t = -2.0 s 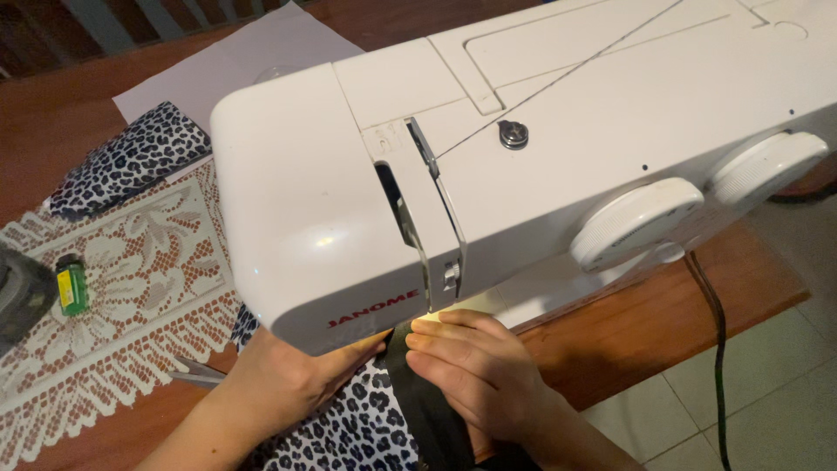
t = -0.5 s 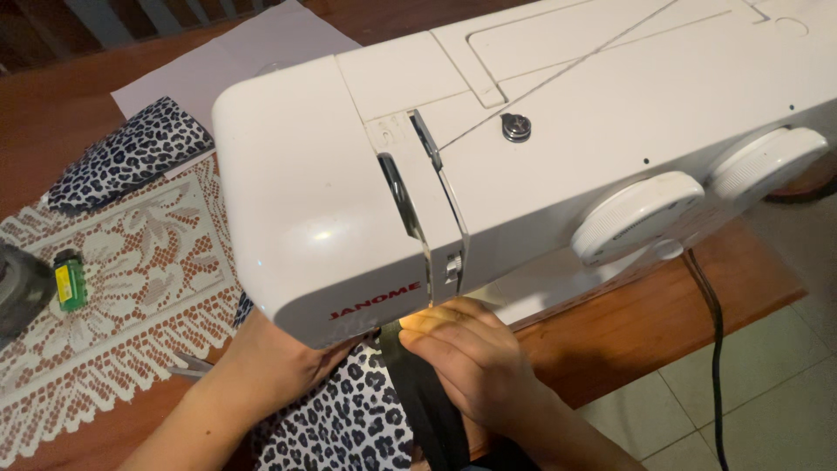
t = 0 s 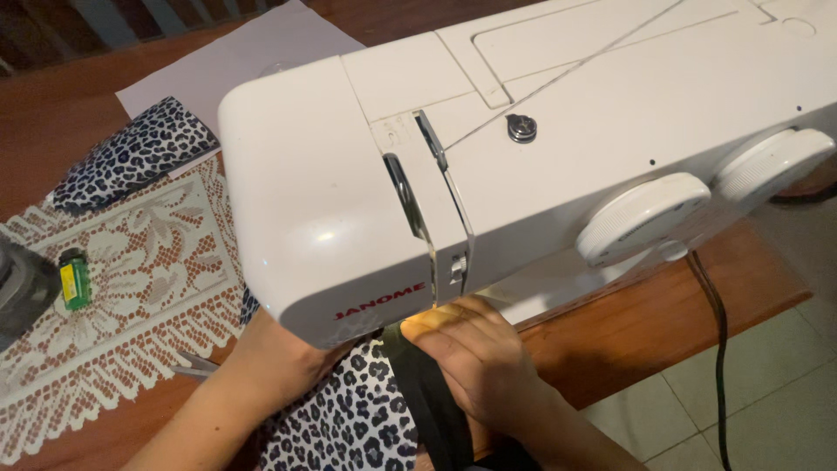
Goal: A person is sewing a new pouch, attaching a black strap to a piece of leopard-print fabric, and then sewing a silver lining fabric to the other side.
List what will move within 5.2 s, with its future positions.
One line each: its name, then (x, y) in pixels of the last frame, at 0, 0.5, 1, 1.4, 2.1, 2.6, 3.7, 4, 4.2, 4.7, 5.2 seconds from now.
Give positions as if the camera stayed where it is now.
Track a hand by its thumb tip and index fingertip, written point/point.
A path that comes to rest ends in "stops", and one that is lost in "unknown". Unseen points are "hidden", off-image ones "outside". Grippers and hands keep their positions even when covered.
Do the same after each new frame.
leopard-print fabric panel: (345, 419) (343, 419) (341, 418) (339, 418) (339, 413) (338, 412) (337, 409) (338, 407) (339, 404) (342, 398) (339, 397)
left hand: (361, 333)/(385, 316) (359, 336)/(378, 319) (356, 333)/(382, 319) (364, 330)/(376, 311) (370, 321)/(377, 301) (368, 322)/(374, 305) (366, 325)/(374, 310) (367, 322)/(377, 309) (369, 319)/(378, 308) (371, 314)/(381, 304) (359, 322)/(375, 315)
right hand: (431, 344)/(407, 332) (429, 353)/(405, 349) (426, 353)/(401, 347) (425, 348)/(403, 345) (424, 344)/(402, 334) (416, 367)/(402, 348) (421, 362)/(401, 351) (421, 354)/(399, 347) (426, 345)/(401, 342) (414, 351)/(403, 332) (418, 357)/(403, 337)

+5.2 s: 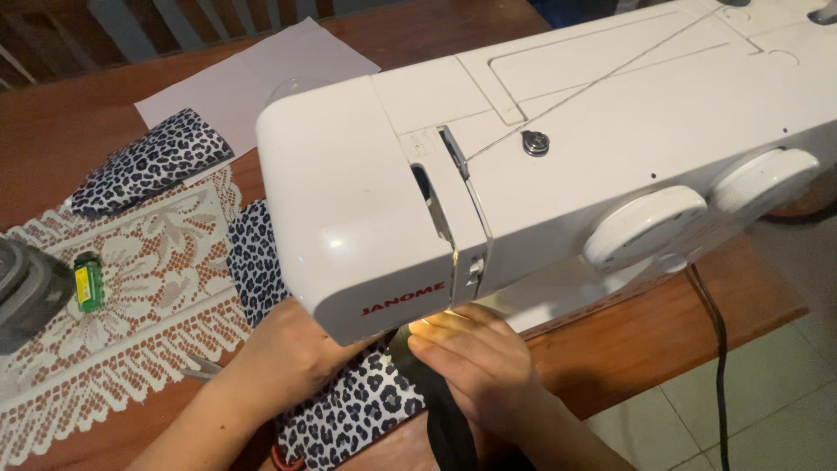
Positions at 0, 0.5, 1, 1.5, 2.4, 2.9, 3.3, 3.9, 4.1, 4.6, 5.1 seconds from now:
leopard-print fabric panel: (351, 400) (353, 398) (351, 403) (348, 398) (350, 395) (352, 394) (353, 394) (353, 394) (353, 395) (255, 260) (252, 261)
left hand: (370, 327)/(386, 321) (362, 330)/(385, 319) (380, 341)/(382, 332) (376, 332)/(362, 328) (369, 338)/(398, 324) (372, 336)/(402, 317) (369, 340)/(398, 318) (372, 333)/(400, 317) (371, 334)/(399, 317) (395, 363)/(397, 338) (386, 354)/(394, 333)

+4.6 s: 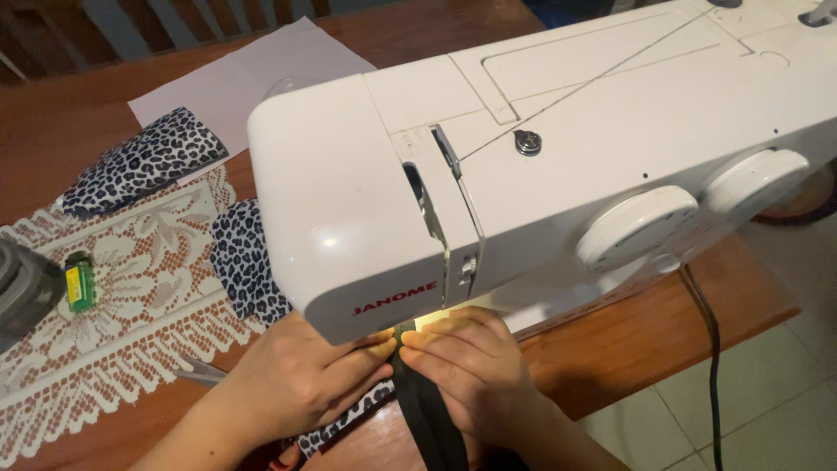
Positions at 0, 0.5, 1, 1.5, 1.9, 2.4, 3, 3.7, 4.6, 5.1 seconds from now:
left hand: (388, 367)/(391, 342) (379, 359)/(387, 337) (378, 351)/(389, 330) (380, 352)/(381, 325) (385, 361)/(394, 331) (387, 357)/(399, 324) (387, 355)/(395, 332) (390, 374)/(388, 349) (377, 362)/(382, 344) (378, 350)/(377, 330)
right hand: (424, 367)/(402, 353) (422, 360)/(404, 343) (425, 352)/(406, 329) (421, 339)/(408, 330) (426, 359)/(412, 356) (412, 358)/(404, 357) (424, 361)/(411, 358) (438, 372)/(413, 355) (440, 351)/(424, 349) (427, 355)/(423, 336)

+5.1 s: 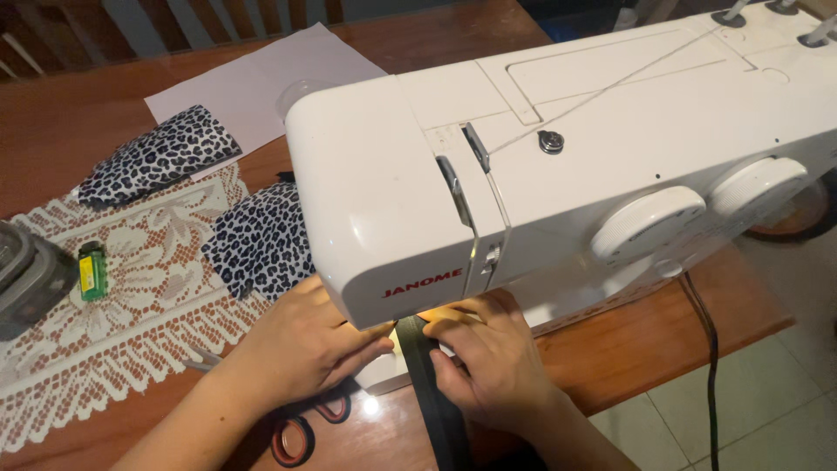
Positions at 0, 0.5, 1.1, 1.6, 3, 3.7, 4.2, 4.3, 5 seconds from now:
leopard-print fabric panel: (264, 246) (265, 242) (265, 236) (266, 234) (264, 239) (253, 241) (254, 298) (269, 325) (195, 457)
black strap: (435, 406) (437, 406) (437, 395) (437, 395) (437, 395) (444, 409) (454, 404) (460, 404) (361, 455)
left hand: (391, 342)/(390, 323) (392, 345)/(365, 335) (390, 352)/(367, 325) (388, 347)/(374, 313) (394, 362)/(371, 327) (359, 271)/(354, 276) (385, 255)/(378, 230) (385, 258)/(379, 228) (298, 368)/(300, 354)
right hand: (437, 350)/(433, 332) (433, 350)/(433, 330) (619, 301)/(659, 276) (621, 295)/(665, 273) (622, 301)/(675, 273) (534, 292)/(525, 284) (490, 247)/(484, 262) (485, 246)/(480, 265) (378, 432)/(354, 426)

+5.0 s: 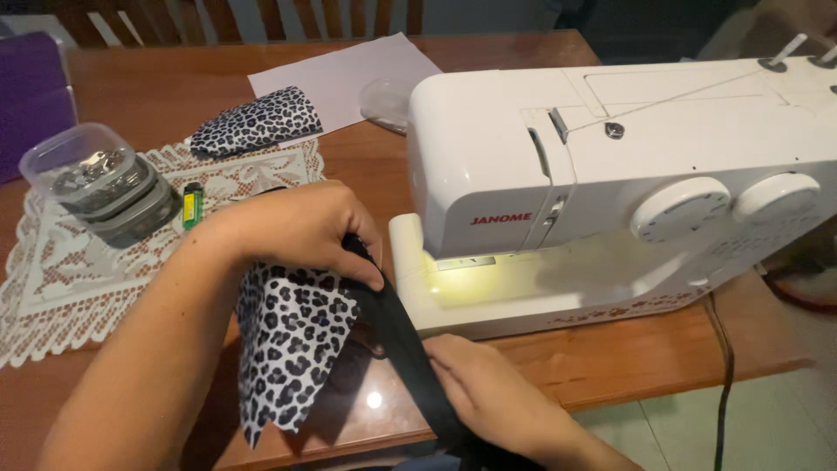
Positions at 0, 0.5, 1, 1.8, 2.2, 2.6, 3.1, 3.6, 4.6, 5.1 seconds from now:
leopard-print fabric panel: (296, 338) (255, 410) (283, 396) (267, 403) (270, 402) (270, 400) (264, 396) (245, 422) (172, 408) (171, 424)
black strap: (416, 369) (365, 415) (397, 430) (383, 404) (385, 402) (380, 404) (373, 398) (379, 380) (348, 324) (338, 344)
scissors with black and red handles: (371, 345) (395, 377) (414, 401) (441, 414) (431, 404) (429, 403) (455, 380) (460, 346) (372, 356) (376, 366)
left hand: (380, 289)/(379, 282) (353, 344)/(343, 336) (362, 364)/(363, 359) (350, 379)/(411, 350) (349, 378)/(410, 345) (350, 381)/(413, 343) (345, 378)/(405, 346) (341, 392)/(387, 375) (245, 329)/(298, 281) (251, 350)/(305, 311)
right hand: (427, 359)/(406, 354) (352, 377)/(351, 368) (435, 426)/(445, 409) outside/(490, 466) (441, 460)/(481, 452) (436, 464)/(470, 452) (399, 430)/(410, 391) (415, 375)/(420, 361) (363, 432)/(392, 423) (369, 435)/(389, 428)

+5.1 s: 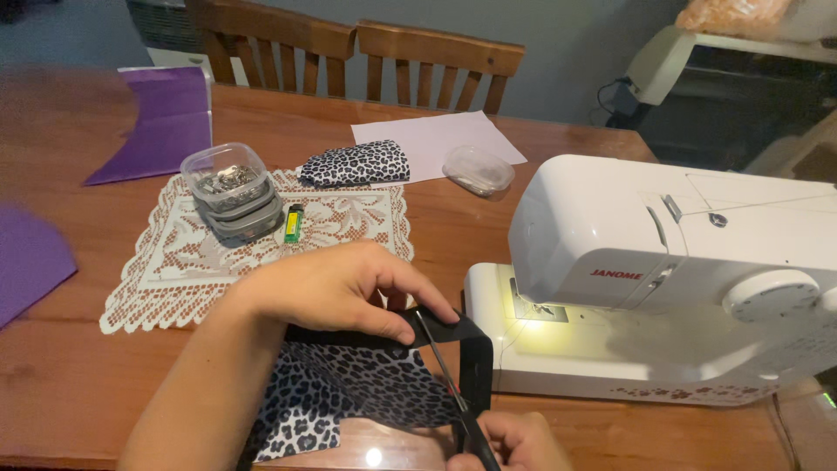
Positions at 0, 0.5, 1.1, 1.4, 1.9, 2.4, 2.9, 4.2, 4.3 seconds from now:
leopard-print fabric panel: (343, 390) (348, 396) (374, 415) (367, 395) (325, 219) (360, 180) (262, 211) (325, 385) (340, 381)
black strap: (475, 353) (480, 372) (494, 381) (463, 374) (343, 75) (339, 104) (335, 126) stops
scissors with black and red handles: (456, 395) (463, 407) (474, 397) (517, 405) (518, 441) (497, 436) (489, 409) (401, 327) (390, 307)
left hand: (414, 342)/(454, 320) (424, 368)/(463, 345) (441, 387)/(489, 354) (421, 343)/(457, 317) (279, 110)/(308, 21) (342, 102)/(328, 39) (167, 100)/(209, 118) (262, 337)/(245, 337) (271, 344)/(263, 342)
right hand: (447, 459)/(463, 457) (445, 464)/(468, 459) (452, 454)/(469, 452) (479, 451)/(494, 445) (485, 461)/(507, 455) (487, 453)/(488, 448) (469, 449)/(472, 412) (387, 381)/(384, 367) (364, 365)/(363, 344)

